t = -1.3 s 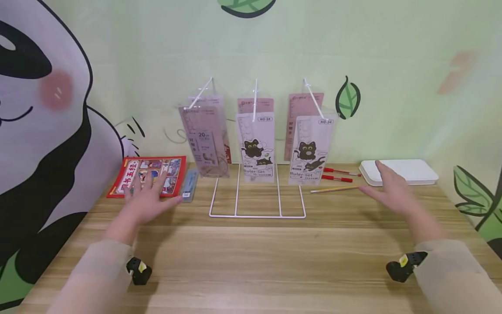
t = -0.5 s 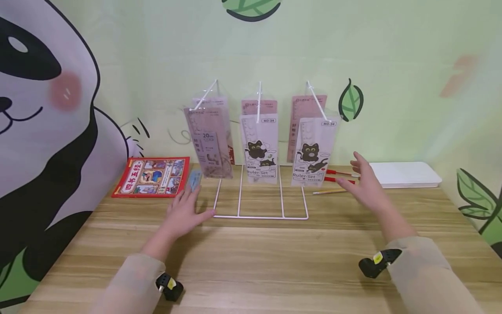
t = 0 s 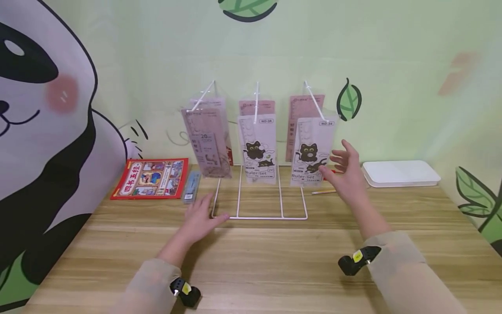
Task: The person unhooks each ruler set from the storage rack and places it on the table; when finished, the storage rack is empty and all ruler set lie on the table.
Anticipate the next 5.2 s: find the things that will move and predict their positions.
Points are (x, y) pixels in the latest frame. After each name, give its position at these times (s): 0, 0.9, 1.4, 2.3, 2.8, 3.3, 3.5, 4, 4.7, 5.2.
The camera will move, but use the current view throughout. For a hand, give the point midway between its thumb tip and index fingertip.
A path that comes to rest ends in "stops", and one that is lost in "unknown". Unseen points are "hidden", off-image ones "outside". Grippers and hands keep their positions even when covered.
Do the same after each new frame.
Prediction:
white cat-print ruler set: (313, 152) (318, 159) (325, 165) (338, 171) (365, 176) (394, 190) (402, 197) (425, 212) (436, 222) (436, 225)
right hand: (323, 154) (311, 153) (319, 153) (333, 160) (356, 163) (384, 173) (390, 178) (410, 189) (418, 199) (417, 206)

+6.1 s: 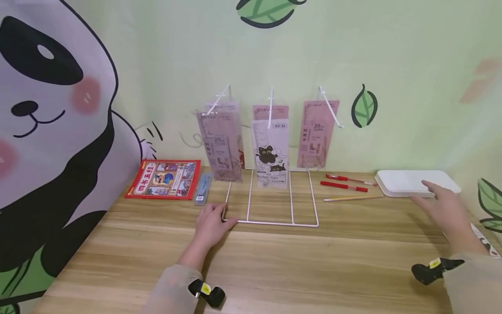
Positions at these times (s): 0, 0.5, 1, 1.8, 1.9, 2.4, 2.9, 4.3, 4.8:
pink ruler set: (318, 133) (318, 133) (318, 133) (316, 134) (317, 134) (321, 146) (329, 159) (355, 183) (363, 186)
right hand: (400, 185) (337, 162) (313, 153) (306, 144) (307, 144) (313, 147) (322, 154) (343, 171) (352, 174)

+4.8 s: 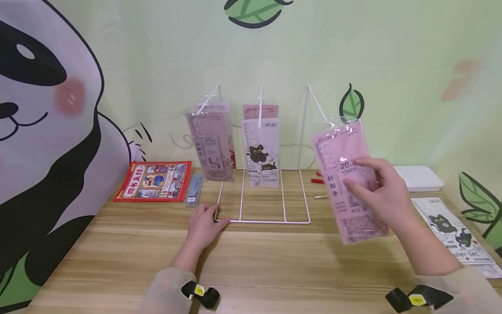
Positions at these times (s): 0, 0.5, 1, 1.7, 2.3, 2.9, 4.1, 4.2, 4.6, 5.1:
pink ruler set: (351, 181) (375, 183) (398, 207) (406, 230) (413, 235) stops
white cat-print ruler set: (261, 153) (261, 153) (261, 153) (261, 153) (261, 153) (261, 153) (261, 153) (261, 153) (262, 152) (272, 156)
right hand: (340, 170) (365, 169) (383, 186) (385, 208) (391, 215) (389, 207) (275, 165) (270, 164) (260, 159) (269, 155)

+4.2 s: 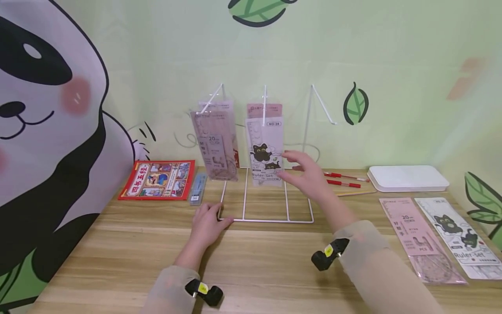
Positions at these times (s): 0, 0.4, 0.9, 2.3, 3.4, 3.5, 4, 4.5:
white cat-print ruler set: (265, 152) (265, 151) (276, 155) (291, 170) (356, 213) (361, 218) (377, 238) (384, 245)
right hand: (274, 163) (263, 159) (272, 154) (289, 165) (338, 189) (341, 193) (353, 212) (359, 218)

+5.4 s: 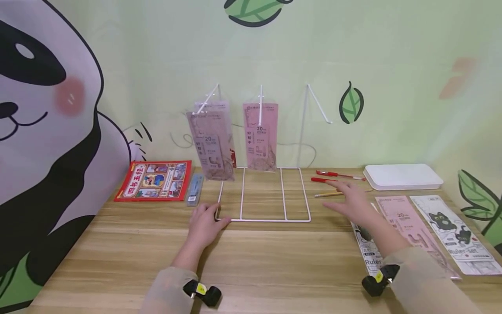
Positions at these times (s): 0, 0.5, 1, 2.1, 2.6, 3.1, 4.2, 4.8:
pink ruler set: (260, 136) (260, 136) (260, 136) (276, 143) (280, 155) (286, 161) (310, 184) (335, 219)
right hand: (317, 189) (276, 172) (263, 155) (277, 141) (279, 148) (281, 154) (302, 169) (321, 198)

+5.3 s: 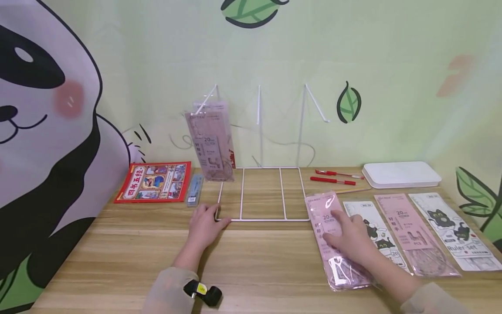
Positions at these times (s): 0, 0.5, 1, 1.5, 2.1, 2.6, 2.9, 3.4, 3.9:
pink ruler set: (337, 241) (339, 246) (333, 215) stops
mauve ruler set: (210, 147) (210, 147) (210, 147) (210, 147) (211, 145) (227, 146) (233, 143) (232, 146) (229, 149)
right hand: (319, 217) (320, 224) (290, 194) (233, 171) (220, 159) (236, 146) (238, 140) (239, 142) (238, 147)

